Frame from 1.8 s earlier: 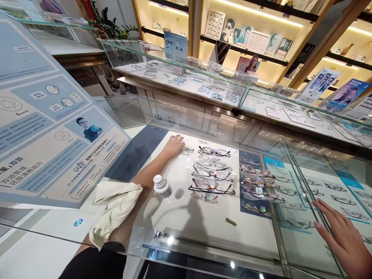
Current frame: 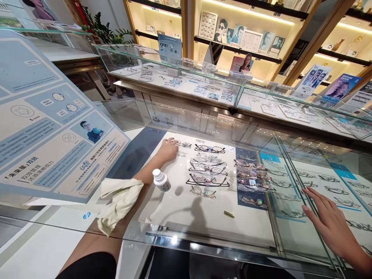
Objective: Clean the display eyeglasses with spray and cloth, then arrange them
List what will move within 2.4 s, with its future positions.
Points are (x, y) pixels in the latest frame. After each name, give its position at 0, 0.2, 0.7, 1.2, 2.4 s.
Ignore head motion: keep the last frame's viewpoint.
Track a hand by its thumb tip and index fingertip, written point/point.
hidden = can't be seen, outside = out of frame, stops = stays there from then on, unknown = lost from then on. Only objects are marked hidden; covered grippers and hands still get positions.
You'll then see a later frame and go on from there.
left hand: (175, 153)/(177, 153) (175, 151)/(175, 154) (175, 155)/(176, 154) (141, 253)/(139, 249) (262, 175)/(258, 172)
right hand: (305, 208)/(302, 191) (305, 208)/(302, 191) (305, 205)/(301, 189) (302, 199)/(301, 188) (309, 197)/(304, 191)

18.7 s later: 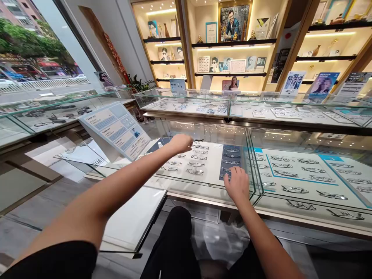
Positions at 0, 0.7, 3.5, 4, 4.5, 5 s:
black-frame eyeglasses: (198, 140) (195, 139) hidden (159, 141) hidden hidden

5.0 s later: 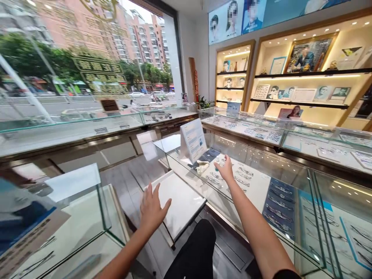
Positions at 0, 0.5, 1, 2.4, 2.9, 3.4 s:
small white spray bottle: (223, 161) (211, 165) (211, 173) (230, 184) (239, 190) (254, 200)
cream cleaning cloth: (203, 166) (203, 166) (211, 178) (225, 180) (233, 182) (247, 185)
portrait advertising sign: (26, 225) (26, 225) (26, 225) (26, 225) outside (99, 178)
left hand: (168, 198)/(158, 187) (167, 206)/(153, 199) (183, 192)/(171, 187) (170, 216)/(170, 224) outside (107, 223)/(105, 242)
right hand: (216, 164)/(224, 156) (206, 165)/(210, 162) (210, 174)/(212, 174) (226, 185)/(231, 187) unknown

